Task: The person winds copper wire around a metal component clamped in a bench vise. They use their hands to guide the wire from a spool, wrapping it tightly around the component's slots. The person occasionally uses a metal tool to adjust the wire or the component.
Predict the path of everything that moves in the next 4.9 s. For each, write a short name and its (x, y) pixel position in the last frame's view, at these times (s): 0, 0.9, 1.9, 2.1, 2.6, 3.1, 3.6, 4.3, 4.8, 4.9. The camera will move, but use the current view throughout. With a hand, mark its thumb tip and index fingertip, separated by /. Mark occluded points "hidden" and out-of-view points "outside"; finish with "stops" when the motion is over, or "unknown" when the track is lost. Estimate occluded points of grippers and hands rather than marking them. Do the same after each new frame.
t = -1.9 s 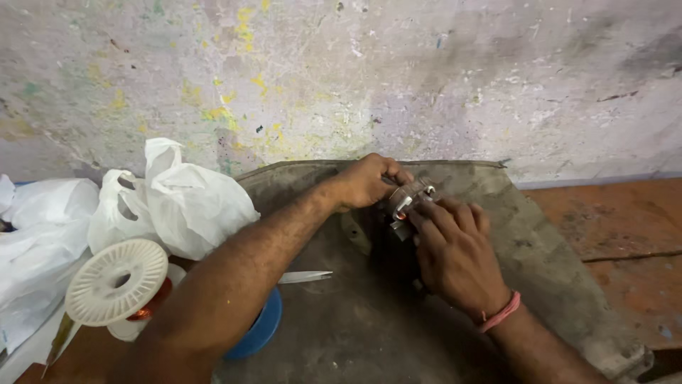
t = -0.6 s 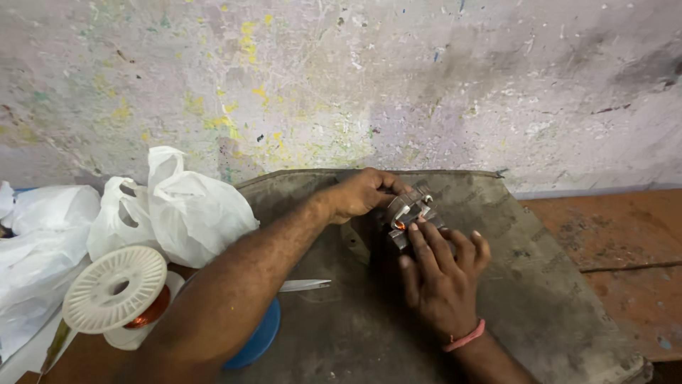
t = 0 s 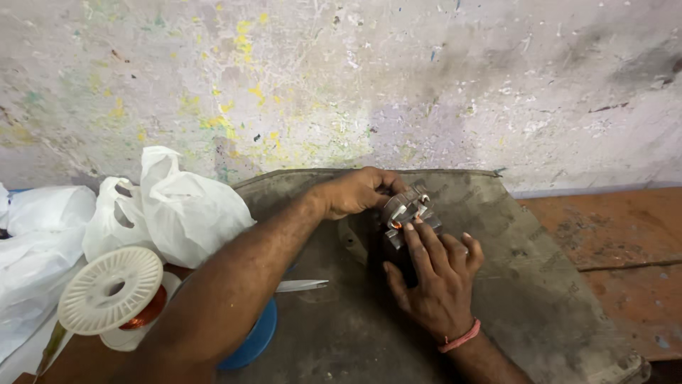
thin copper wire: (400, 224) (401, 224) (412, 231) (415, 232) (419, 226) (413, 227) stops
left hand: (399, 207)/(409, 201) (401, 203)/(408, 199) (425, 304)/(461, 268) (423, 296)/(445, 269) (413, 234)/(413, 235) (415, 236)/(397, 227) (413, 234)/(402, 232) (402, 175)/(407, 163) (399, 188)/(416, 166) (399, 194)/(415, 172)
right hand: (389, 263)/(410, 223) (392, 264)/(409, 222) (425, 330)/(432, 311) (441, 322)/(441, 303) (500, 231)/(507, 223) (443, 231)/(453, 235) (434, 222)/(436, 222) (425, 219)/(426, 217) (427, 220)/(432, 219) (426, 217)/(432, 216)

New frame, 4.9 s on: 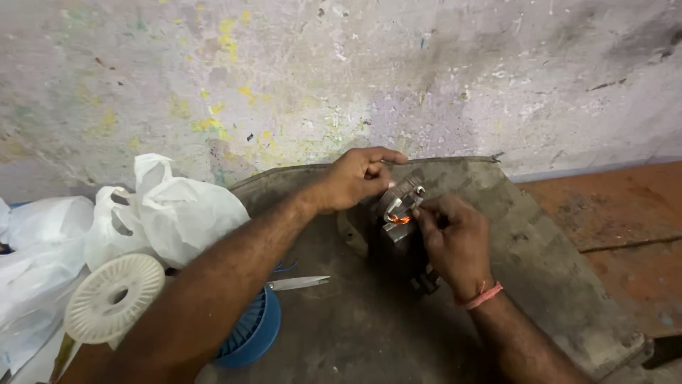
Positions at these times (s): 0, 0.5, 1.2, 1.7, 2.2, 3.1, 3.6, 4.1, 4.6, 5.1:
left hand: (390, 188)/(406, 164) (387, 197)/(406, 171) (390, 200)/(410, 181) (395, 195)/(399, 184) (396, 195)/(396, 192) (391, 199)/(403, 191) stops
right hand: (418, 210)/(424, 209) (419, 212)/(422, 209) (448, 282)/(442, 270) (407, 248)/(399, 213) (409, 248)/(399, 214) (422, 223)/(422, 212) (418, 256)/(440, 231) (448, 280)/(436, 259) (405, 246)/(396, 211) (413, 253)/(399, 217)

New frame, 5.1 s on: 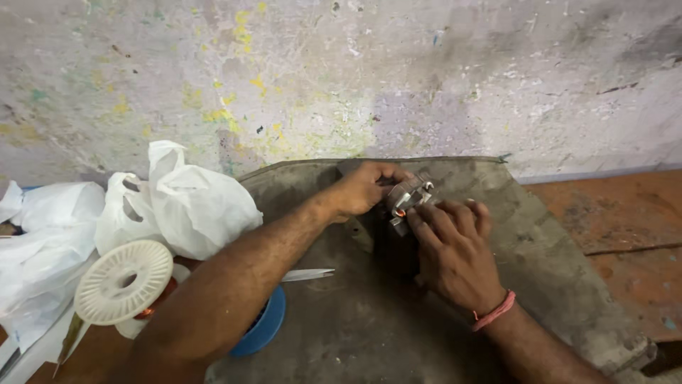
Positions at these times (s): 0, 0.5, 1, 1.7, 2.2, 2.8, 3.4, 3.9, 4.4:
thin copper wire: (402, 213) (411, 212) (412, 215) (415, 212) (417, 209) (410, 213) (407, 212) (415, 210) (413, 207)
left hand: (405, 194)/(417, 186) (397, 172)/(408, 165) (435, 289)/(461, 249) (423, 224)/(417, 229) (416, 210)/(405, 230) (403, 161)/(398, 141) (396, 166)/(409, 141) (396, 185)/(405, 158) (394, 189)/(410, 166)
right hand: (423, 244)/(411, 209) (453, 255)/(479, 206) (463, 293)/(461, 271) (508, 229)/(509, 217) (432, 215)/(433, 211) (427, 202)/(431, 202) (427, 200)/(433, 203) (435, 214)/(433, 207) (438, 233)/(430, 201)

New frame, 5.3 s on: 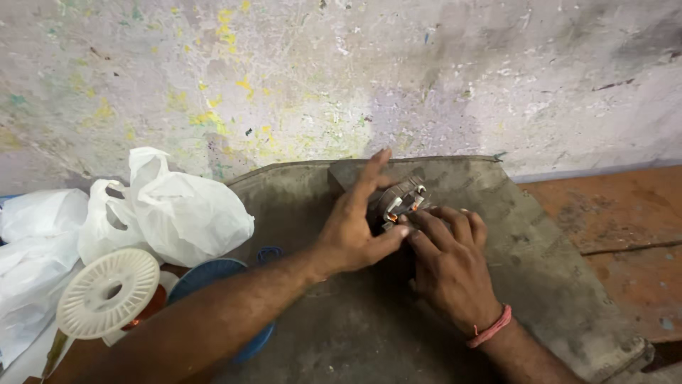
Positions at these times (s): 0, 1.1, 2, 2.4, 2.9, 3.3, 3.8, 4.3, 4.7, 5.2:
thin copper wire: (400, 218) (414, 213) (418, 216) (403, 220) (397, 219) (396, 218) (401, 216) (398, 217) (406, 219) (411, 214)
left hand: (399, 229)/(384, 151) (408, 220)/(391, 157) (410, 220)/(388, 157) (378, 180)/(384, 157) (397, 198)/(397, 196) (398, 197)/(401, 194) (399, 195)/(411, 183) (394, 196)/(406, 184) (402, 196)/(413, 184) (391, 197)/(409, 186)
right hand: (420, 258)/(404, 221) (433, 253)/(455, 231) (452, 329)/(459, 328) (427, 251)/(419, 220) (416, 244)/(403, 216) (415, 252)/(403, 214) (411, 243)/(410, 215) (410, 253)/(405, 220) (416, 250)/(415, 217) (420, 257)/(435, 219)

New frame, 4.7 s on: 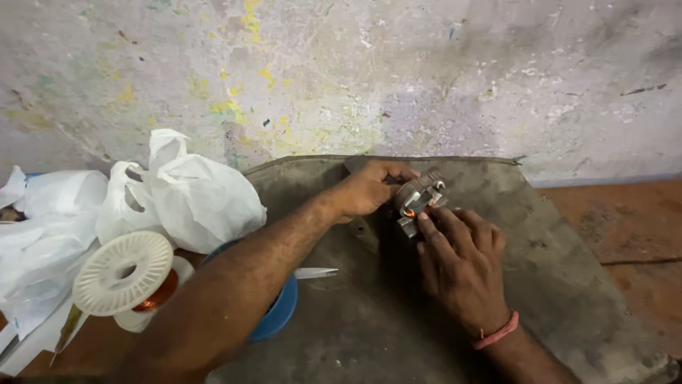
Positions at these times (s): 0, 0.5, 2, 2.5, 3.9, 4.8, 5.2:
thin copper wire: (412, 213) (417, 210) (413, 218) (427, 214) (405, 215) (412, 218) (407, 216)
left hand: (409, 192)/(420, 180) (398, 192)/(417, 182) (427, 284)/(434, 272) (419, 218)/(417, 209) (398, 160)/(393, 139) (394, 186)/(406, 147) (397, 189)/(409, 143)
right hand: (421, 244)/(422, 211) (426, 252)/(442, 214) (476, 297)/(474, 292) (455, 214)/(459, 213) (428, 199)/(440, 211) (435, 206)/(438, 205) (434, 244)/(419, 220)

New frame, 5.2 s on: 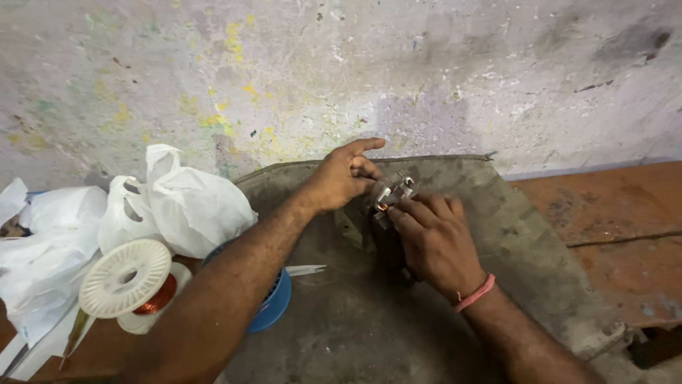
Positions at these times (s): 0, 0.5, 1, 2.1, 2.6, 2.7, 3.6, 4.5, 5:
left hand: (375, 186)/(384, 144) (374, 182)/(373, 164) (374, 185)/(380, 176) (374, 186)/(389, 174) (381, 187)/(390, 173) (379, 188)/(391, 174) (370, 191)/(390, 181) (368, 190)/(390, 179) (373, 216)/(380, 181)
right hand: (407, 231)/(391, 209) (407, 230)/(390, 207) (406, 226)/(398, 208) (414, 212)/(412, 199) (411, 203)/(412, 199) (411, 209)/(412, 204) (407, 229)/(398, 201) (404, 238)/(391, 203) (407, 237)/(392, 205)

